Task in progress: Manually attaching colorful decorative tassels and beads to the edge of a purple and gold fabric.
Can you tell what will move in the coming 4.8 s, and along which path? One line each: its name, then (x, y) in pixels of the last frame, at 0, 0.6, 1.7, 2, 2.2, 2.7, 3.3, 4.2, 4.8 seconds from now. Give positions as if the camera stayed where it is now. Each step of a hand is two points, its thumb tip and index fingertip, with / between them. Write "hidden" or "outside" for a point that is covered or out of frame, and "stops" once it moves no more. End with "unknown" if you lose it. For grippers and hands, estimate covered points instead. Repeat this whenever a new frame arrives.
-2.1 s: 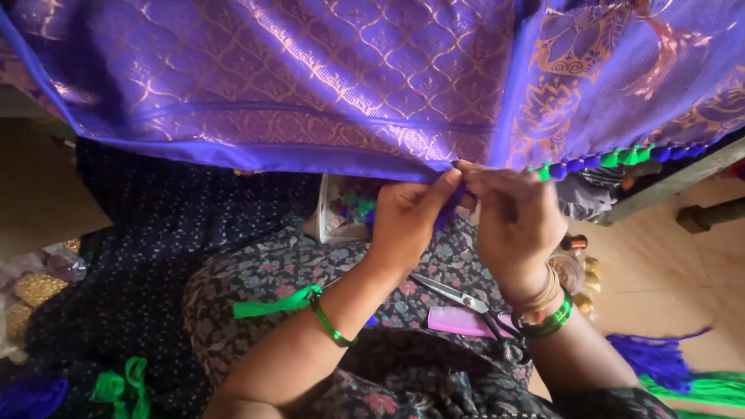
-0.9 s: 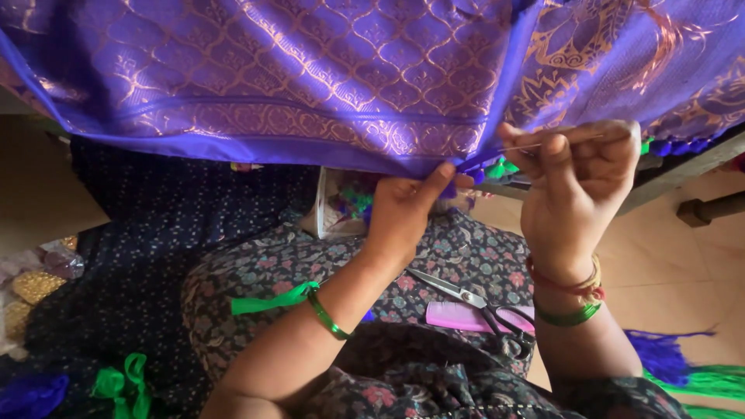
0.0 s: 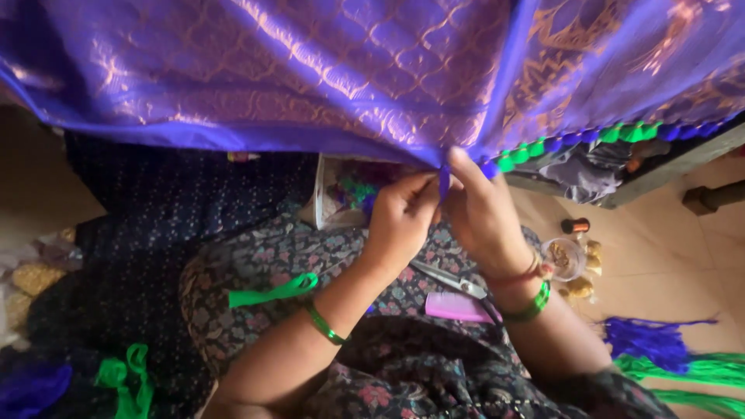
pink comb: (459, 307) (459, 307) (532, 188) (500, 211) (505, 185) (512, 207) (489, 270) (449, 267) (449, 267)
purple and gold fabric: (384, 72) (387, 127) (380, 100) (363, 83) (365, 85) (363, 79) (372, 84) (390, 91) (379, 98)
blue thread tassel: (445, 184) (431, 182) (416, 179) (422, 177) (424, 172) (421, 179) (435, 180) hidden hidden
left hand: (443, 183)/(456, 188) (437, 156)/(438, 168) (441, 158)/(443, 156) (433, 153)/(442, 155) (433, 153)/(435, 151) (433, 153)/(440, 159) (439, 158)/(445, 159) (325, 300)/(340, 281) unknown
right hand: (461, 152)/(440, 151) (474, 244)/(470, 237) (514, 193)/(477, 172) (460, 220)/(437, 218) (480, 190)/(454, 171) (482, 220)/(458, 215) (488, 268)/(466, 243) (437, 152)/(434, 146) (431, 154)/(427, 140)

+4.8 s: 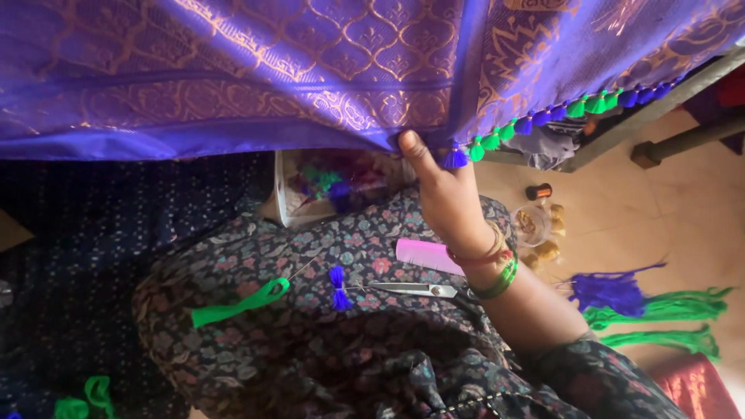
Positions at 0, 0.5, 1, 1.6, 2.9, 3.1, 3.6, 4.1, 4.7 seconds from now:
purple and gold fabric: (343, 72) (337, 62) (338, 54) (338, 45) (357, 25) (341, 25) (341, 18) stops
blue thread tassel: hidden (397, 165) (413, 170) hidden hidden hidden (407, 167) (410, 167) (414, 168)
right hand: (408, 134)/(402, 118) (412, 134)/(410, 114) (422, 135)/(422, 113) (419, 164)/(401, 172) (422, 131)/(408, 142) (410, 147)/(392, 157) (484, 163)/(487, 156) outside (509, 205)/(493, 204)

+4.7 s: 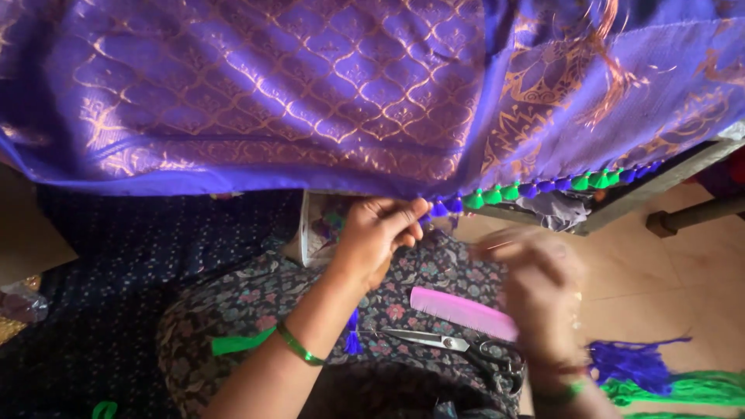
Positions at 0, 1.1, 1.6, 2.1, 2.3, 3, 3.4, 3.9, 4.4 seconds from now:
purple and gold fabric: (367, 95) (341, 124) (350, 118) (346, 127) (341, 124) (340, 123) (349, 125) (356, 126) (336, 122)
blue thread tassel: (424, 218) (424, 219) (417, 214) (423, 237) (431, 216) hidden hidden (411, 208) (402, 210)
left hand: (423, 207)/(427, 212) (421, 206)/(427, 208) (422, 203)/(415, 219) (432, 222)/(431, 213) (420, 213)/(424, 210) (395, 198)/(394, 190) (407, 208)/(411, 205) (411, 211)/(413, 207) (394, 212)/(393, 197)
right hand: (508, 255)/(493, 253) (421, 252)/(435, 231) (450, 257)/(445, 243) (460, 211)/(447, 209) (444, 208)/(426, 199) (404, 184)/(396, 174) (412, 191)/(401, 185) (459, 225)/(438, 218) (401, 185)/(386, 180)

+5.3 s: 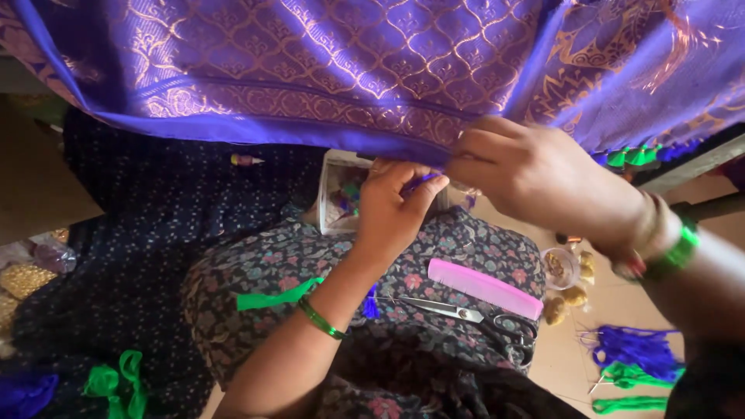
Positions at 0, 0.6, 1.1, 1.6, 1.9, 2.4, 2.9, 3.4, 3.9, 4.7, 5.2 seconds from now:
purple and gold fabric: (390, 72) (407, 69) (412, 66) (412, 58) (411, 60) (417, 66) (405, 64) (415, 62) (417, 64) (419, 64) (414, 55)
blue thread tassel: (421, 182) (453, 170) (461, 168) (459, 170) hidden hidden hidden hidden (475, 157) (486, 169) (477, 159)
left hand: (441, 178)/(435, 172) (459, 176)/(459, 168) (459, 175)/(447, 169) (443, 161)/(433, 159) (473, 175)/(465, 171) (470, 178)/(466, 171) (458, 177)/(453, 174) (463, 182)/(464, 182) (460, 190)/(463, 186) (456, 173)/(458, 161) (454, 160)/(450, 162)
right hand: (480, 164)/(454, 166) (486, 159)/(485, 150) (475, 164)/(469, 165) (470, 170)/(469, 166) (475, 164)/(476, 158) (493, 177)/(489, 167) (479, 179)/(466, 162) (482, 179)/(481, 166) (487, 147)/(490, 140) (493, 174)/(497, 165) (509, 174)/(489, 157)

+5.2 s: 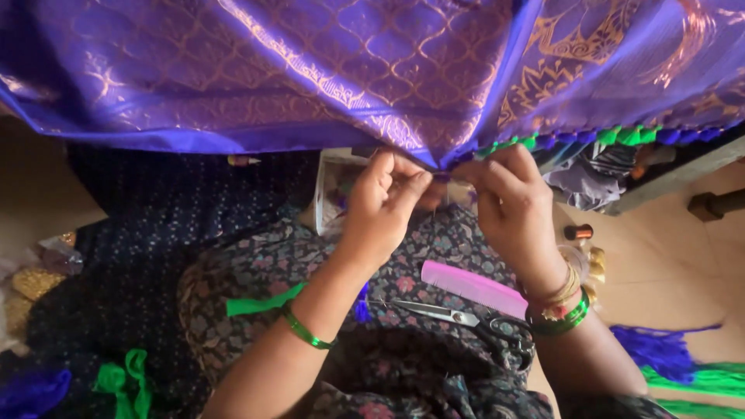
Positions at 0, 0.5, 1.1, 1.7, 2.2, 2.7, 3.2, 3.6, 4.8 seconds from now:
black-handled scissors: (462, 318) (462, 318) (462, 318) (462, 318) (462, 318) (462, 318) (462, 318) (529, 361) (572, 251)
purple and gold fabric: (382, 74) (380, 83) (380, 84) (395, 89) (395, 89) (395, 89) (395, 89) (395, 89) (392, 82)
left hand: (427, 176)/(423, 179) (435, 193)/(433, 187) (428, 193)/(424, 187) (437, 197)/(432, 196) (428, 181)/(422, 183) (435, 208)/(430, 205) (430, 169)/(425, 174) (445, 172)/(441, 176) (434, 162)/(432, 148)
right hand: (484, 188)/(461, 172) (455, 179)/(449, 168) (447, 190)/(441, 176) (492, 172)/(496, 162) (475, 192)/(480, 192) (455, 224)/(449, 218) (520, 381)/(504, 349) (556, 387)/(542, 360) (582, 297)/(588, 273)

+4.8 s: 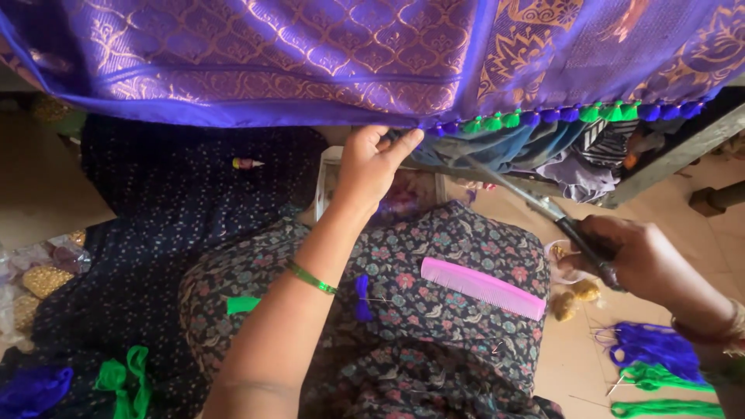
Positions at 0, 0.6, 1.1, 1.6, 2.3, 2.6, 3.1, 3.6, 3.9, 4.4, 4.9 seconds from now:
black-handled scissors: (547, 207) (571, 210) (552, 195) (526, 173) (499, 162) (499, 188) (458, 333) stops
purple and gold fabric: (378, 58) (369, 77) (367, 75) (373, 74) (373, 74) (373, 74) (373, 74) (373, 74) (375, 77) (376, 78) (387, 106)
blue thread tassel: (417, 132) (413, 161) (407, 156) (420, 146) (417, 141) (419, 126) (419, 126) (419, 126) (419, 126) hidden hidden
needle with blue thread tuft: hidden hidden (401, 192) (414, 182) (414, 168) (396, 181) (395, 180) (390, 184) (490, 202) (469, 217) (469, 217)
left hand: (420, 136)/(418, 123) (440, 129)/(445, 134) (427, 124)/(434, 136) (418, 153)/(432, 156) (415, 154)/(426, 156) (401, 174)/(408, 174) (388, 169)/(400, 169) (393, 174)/(388, 155) (424, 122)/(439, 133) (432, 136)/(440, 146) (297, 193)/(307, 187)
right hand: (566, 269)/(572, 246) (611, 261)/(616, 236) (604, 251)/(609, 225) (568, 231)/(591, 195) (535, 219)/(560, 184) (537, 234)/(545, 209) (497, 335)/(484, 318) (419, 205)/(411, 197) (508, 216)/(507, 213) (510, 245)/(506, 236) (478, 235)/(467, 225)

